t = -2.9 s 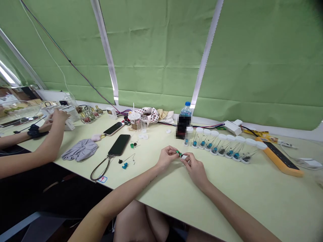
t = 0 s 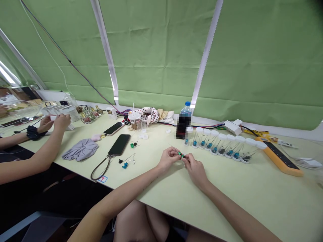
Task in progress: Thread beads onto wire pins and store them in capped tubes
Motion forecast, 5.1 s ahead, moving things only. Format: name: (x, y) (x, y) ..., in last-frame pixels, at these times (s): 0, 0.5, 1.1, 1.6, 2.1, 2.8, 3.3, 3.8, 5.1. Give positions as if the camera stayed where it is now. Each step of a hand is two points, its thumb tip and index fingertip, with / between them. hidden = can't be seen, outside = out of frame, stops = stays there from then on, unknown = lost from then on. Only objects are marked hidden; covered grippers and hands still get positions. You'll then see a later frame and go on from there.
green and black beaded wire pin: (181, 155) (180, 154) (181, 155) (181, 155) (181, 154) (182, 154) (182, 155) (171, 147) (173, 145)
left hand: (182, 157)/(180, 154) (181, 156)/(179, 153) (182, 156)/(180, 153) (182, 157)/(181, 154) (182, 156)/(180, 153) (183, 157)/(183, 152) (183, 157)/(183, 155) (170, 144)/(173, 142) (175, 148)/(175, 144)
right hand: (184, 159)/(184, 160) (183, 159)/(184, 158) (184, 159)/(184, 161) (184, 159)/(184, 161) (183, 159)/(184, 158) (186, 158)/(184, 158) (186, 158)/(182, 160) (194, 154)/(192, 156) (188, 160)/(189, 158)

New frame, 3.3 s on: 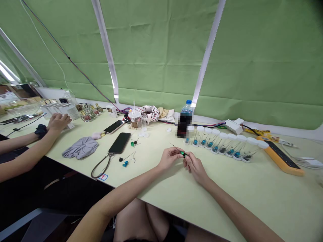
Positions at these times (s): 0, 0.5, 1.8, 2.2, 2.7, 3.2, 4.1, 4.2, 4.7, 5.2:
green and black beaded wire pin: (183, 154) (171, 146) (173, 143) (173, 142) (180, 145) (189, 135) (187, 142) (186, 143) (184, 145) hidden
left hand: (183, 156)/(184, 153) (171, 143)/(174, 140) (176, 146)/(176, 143) (174, 144)/(176, 141) (183, 148)/(183, 144) (194, 151)/(187, 134) (189, 151)/(184, 135) (188, 150)/(183, 134) (186, 148)/(186, 140) (185, 149)/(186, 141)
right hand: (187, 156)/(183, 158) (194, 152)/(193, 154) (188, 159)/(189, 157) (193, 153)/(191, 150) (191, 137)/(187, 137) (202, 126)/(197, 126) (194, 131)/(189, 134) (193, 132)/(189, 135) (188, 137)/(186, 140) (189, 138)/(186, 140)

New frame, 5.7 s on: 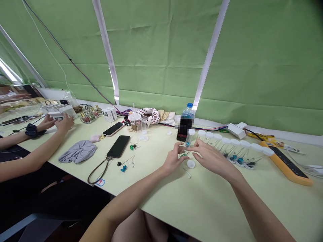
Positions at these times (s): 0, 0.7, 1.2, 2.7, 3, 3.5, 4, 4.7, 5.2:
clear plastic tube: (183, 155) (182, 155) (180, 152) (180, 153) (182, 152) (181, 152) (184, 155) (184, 157) (182, 165)
white tube cap: (191, 163) (191, 163) (190, 163) (205, 144) (201, 144) (198, 143) (193, 147) (188, 147) (183, 149)
thin wire pin with white tip: (188, 174) (188, 174) (188, 174) (189, 147) (187, 146) hidden hidden hidden hidden
left hand: (189, 158)/(184, 145) (187, 156)/(183, 144) (183, 153)/(181, 145) (185, 155)/(184, 144) (187, 157)/(187, 146) (186, 156)/(185, 143) (189, 159)/(189, 147) (189, 160)/(191, 153) (184, 153)/(185, 146)
right hand: (195, 152)/(188, 154) (190, 152)/(184, 150) (192, 166)/(190, 164) (196, 140)/(194, 143) (191, 143)/(188, 142) (195, 146)/(194, 140) (193, 149)/(187, 144) (188, 149)/(181, 143) (185, 152)/(182, 144)

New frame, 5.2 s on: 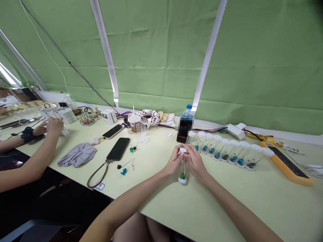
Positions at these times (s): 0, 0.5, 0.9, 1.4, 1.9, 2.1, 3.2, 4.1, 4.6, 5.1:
green and black beaded wire pin: (183, 175) hidden hidden hidden hidden hidden (181, 144) stops
clear plastic tube: (183, 167) (180, 163) (179, 164) (180, 163) (179, 141) (180, 140) stops
white tube cap: (183, 151) (181, 152) (181, 153) (182, 153) (180, 133) (182, 132) stops
green bead on wire pin: (132, 150) (132, 150) (132, 150) (132, 150) (132, 150) (132, 150) hidden hidden hidden (188, 174)
black bead on wire pin: (135, 148) (135, 148) (135, 148) (135, 148) (135, 148) (135, 148) hidden (159, 158) (191, 174) (192, 174)
thin wire pin with white tip: hidden hidden hidden hidden hidden hidden (137, 144) hidden hidden (134, 150)
left hand: (184, 155)/(185, 148) (180, 153)/(188, 157) (182, 153)/(187, 160) (180, 153)/(187, 159) (181, 147)/(180, 141) (181, 147)/(181, 142) unknown
right hand: (186, 154)/(182, 145) (179, 163)/(180, 153) (178, 162)/(181, 153) (181, 166)/(183, 151) (178, 163)/(175, 152) (175, 166)/(172, 155) (175, 168)/(171, 158) (177, 165)/(173, 157) (195, 152)/(193, 147) (192, 153)/(190, 148)

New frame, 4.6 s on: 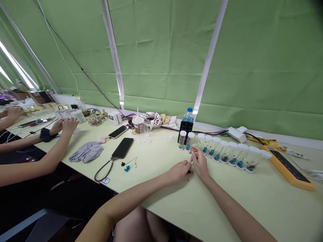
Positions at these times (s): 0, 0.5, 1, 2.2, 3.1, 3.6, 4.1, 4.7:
thin wire pin with white tip: hidden (137, 148) (145, 147) hidden (189, 179) stops
clear plastic tube: (142, 132) (142, 132) (142, 132) (142, 132) (142, 132) (146, 132) (154, 141) (174, 154)
white tube cap: (148, 141) (148, 141) (148, 141) (148, 141) (148, 141) (151, 141) (160, 145) (179, 160)
left hand: (192, 176)/(192, 170) (140, 147)/(141, 149) (143, 151)/(146, 151) unknown
right hand: (194, 152)/(192, 148) (191, 153)/(190, 149) (191, 154)/(189, 149) (190, 154)/(189, 149) (187, 163)/(181, 161) (188, 163)/(182, 161) (190, 161)/(184, 158) (191, 158)/(187, 156)

